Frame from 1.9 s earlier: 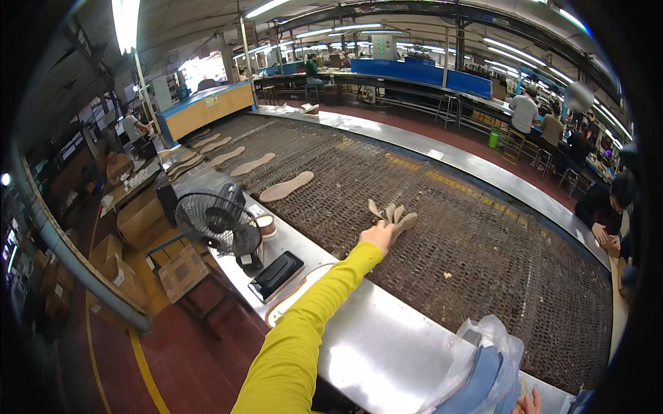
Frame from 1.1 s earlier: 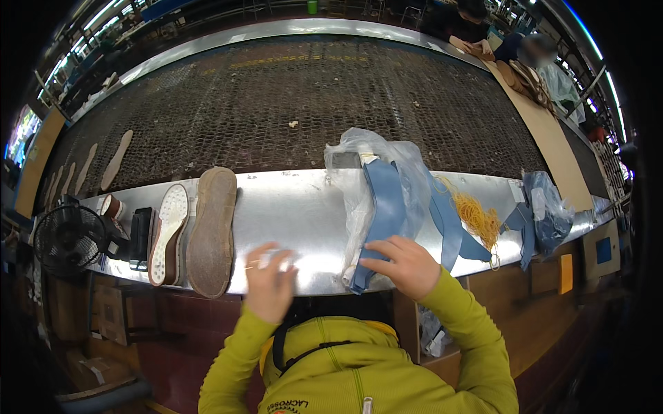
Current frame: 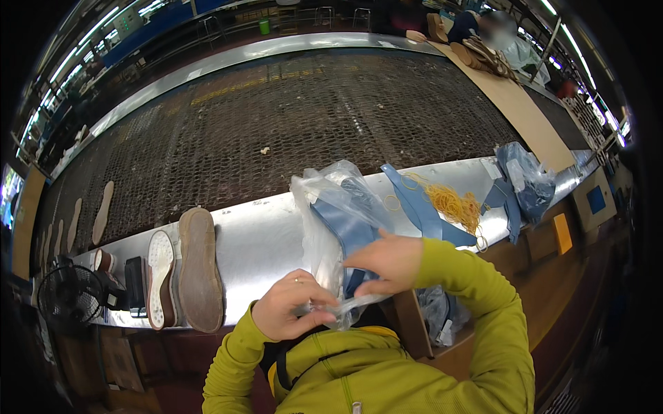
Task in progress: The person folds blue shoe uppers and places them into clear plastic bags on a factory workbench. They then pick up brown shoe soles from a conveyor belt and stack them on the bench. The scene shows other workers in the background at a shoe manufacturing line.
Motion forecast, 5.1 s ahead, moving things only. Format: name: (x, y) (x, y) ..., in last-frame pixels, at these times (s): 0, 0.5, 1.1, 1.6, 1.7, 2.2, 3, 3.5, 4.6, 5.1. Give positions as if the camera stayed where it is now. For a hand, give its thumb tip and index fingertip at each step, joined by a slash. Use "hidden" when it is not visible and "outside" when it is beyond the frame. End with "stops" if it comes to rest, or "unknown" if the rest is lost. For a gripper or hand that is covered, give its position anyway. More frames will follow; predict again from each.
clear plastic bag of blue shoe uppers: (340, 230) (349, 227) (320, 163) (323, 196) (327, 198) (297, 200) (303, 197) (293, 199) (298, 200) (329, 209)
left hand: (334, 318)/(335, 303) (315, 158)/(301, 137) (208, 94)/(222, 88) (259, 220)/(274, 225) (265, 240)/(286, 227) (255, 245)/(258, 201) (264, 235)/(278, 205) (258, 231)/(261, 191) (182, 177)/(222, 148) (258, 238)/(285, 219)
right hand: (364, 297)/(355, 272) (417, 281)/(411, 278) (446, 106)/(435, 102) (419, 189)/(412, 185) (427, 204)/(417, 198) (314, 207)/(317, 195) (310, 229)/(305, 198) (303, 213)/(289, 185) (353, 182)/(348, 162) (449, 214)/(448, 211)

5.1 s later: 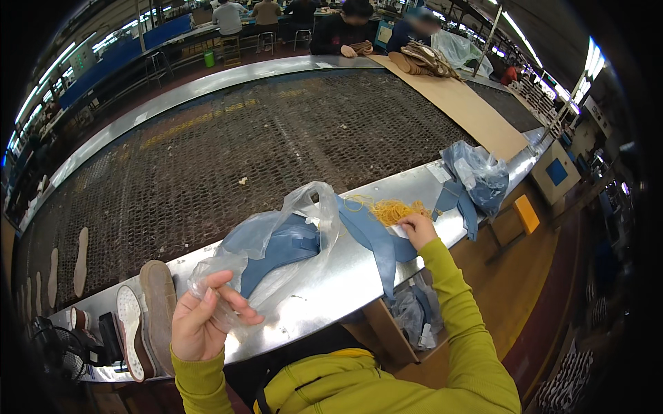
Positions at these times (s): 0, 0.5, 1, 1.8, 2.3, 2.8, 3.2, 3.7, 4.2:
clear plastic bag of blue shoe uppers: (271, 248) (263, 253) (230, 264) (248, 280) (248, 280) (248, 280) (248, 280) (248, 280) (226, 269)
loose blue shoe uppers: (376, 240) (376, 240) (367, 226) (372, 245) (360, 284) (359, 282) (352, 279) (391, 255) (263, 326)
left hand: (202, 291)/(224, 270) (214, 309)/(183, 260) (154, 276)/(129, 228) (351, 288)/(354, 283) (377, 311)/(364, 290) (365, 299)/(367, 288) (356, 291)/(363, 286) (342, 355)/(335, 340) (196, 337)/(130, 307)
right hand: (400, 227)/(398, 225) (401, 233)/(404, 230) (366, 250)/(371, 234) (385, 234)/(382, 230) (376, 287)/(372, 280) (398, 262)/(393, 251) (365, 283)/(362, 281) (402, 279)/(405, 268) (242, 312)/(230, 302)

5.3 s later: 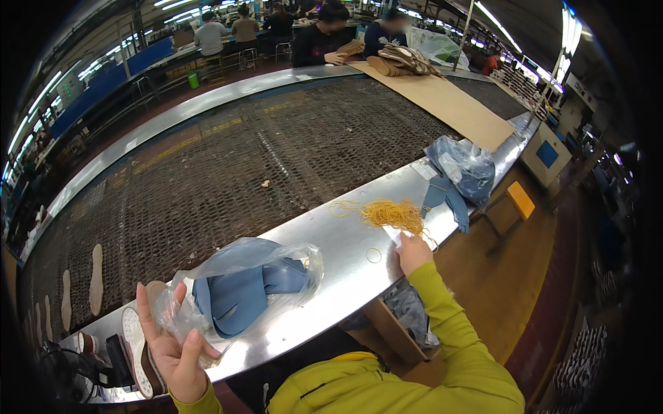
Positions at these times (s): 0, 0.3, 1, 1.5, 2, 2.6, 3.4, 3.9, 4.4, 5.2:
clear plastic bag of blue shoe uppers: (243, 285) (241, 286) (242, 291) (237, 290) (239, 285) (290, 301) (263, 322) (281, 311) (427, 330) (426, 301)
white paper label: (395, 235) (389, 240) (325, 237) (236, 311) (215, 327) (265, 331) (273, 330) hidden hidden hidden
left hand: (195, 332)/(141, 289) (192, 334)/(141, 290) (201, 340)/(146, 289) (171, 334)/(139, 289) (104, 203)/(117, 228) (245, 291)/(248, 286) (222, 268)/(209, 282) (258, 317)/(246, 318) unknown
right hand: (398, 248)/(400, 235) (390, 254)/(395, 237) (367, 249)/(356, 240) (313, 248)/(315, 220) (279, 251)/(284, 243) (239, 250)/(244, 258) (243, 297)/(255, 283) (298, 339)/(304, 338) (457, 335)/(461, 336) (431, 293)/(429, 293)

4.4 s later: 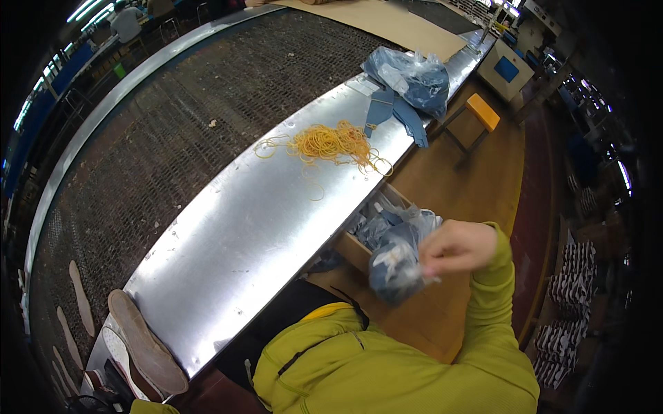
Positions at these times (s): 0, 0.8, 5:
clear plastic bag of blue shoe uppers: (399, 264) (399, 224) hidden
right hand: (431, 272)/(437, 272) (402, 216)/(399, 216) unknown

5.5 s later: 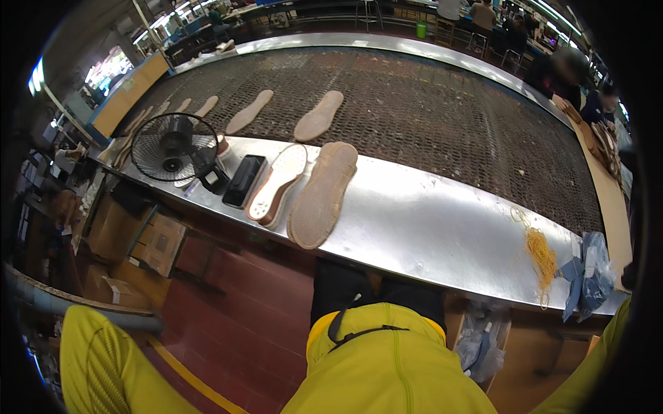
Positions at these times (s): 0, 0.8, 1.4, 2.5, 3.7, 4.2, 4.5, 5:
stack of brown shoe soles: (322, 195) (331, 198) (371, 198) (368, 222) (353, 213) (225, 277) (194, 284) (169, 230)
brown shoe soles: (319, 116) (319, 116) (319, 116) (266, 117) (80, 281) (118, 392) (110, 379) (92, 304)

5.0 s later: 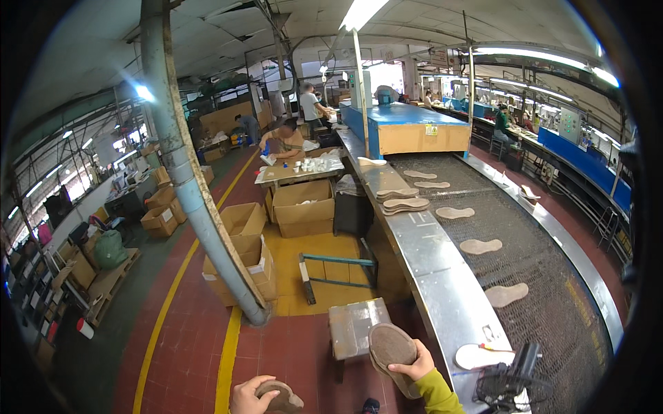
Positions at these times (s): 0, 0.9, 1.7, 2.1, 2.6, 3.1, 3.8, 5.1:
stack of brown shoe soles: (396, 357) (429, 330) (471, 320) (475, 320) (484, 307) (475, 329) (465, 290) (434, 270)
brown shoe soles: (280, 398) hidden (372, 237) (393, 236) (381, 227) (398, 222) (415, 249) (419, 233)
brown shoe soles: (507, 295) (507, 295) (507, 295) (507, 295) (507, 295) (507, 295) (507, 295) (487, 242)
left hand: (281, 394)/(274, 379) (310, 297)/(317, 292) (374, 235)/(380, 222) (390, 232)/(389, 226) (383, 228)/(375, 193) (395, 209)/(392, 188) (395, 239)/(388, 231) (440, 246)/(445, 250)
right hand: (389, 367)/(400, 346) (452, 315)/(446, 314) (477, 312)/(472, 309) (487, 296)/(479, 290) (520, 264)/(509, 252) (491, 318)/(482, 305) (474, 282)/(486, 288) (482, 253)/(492, 263)

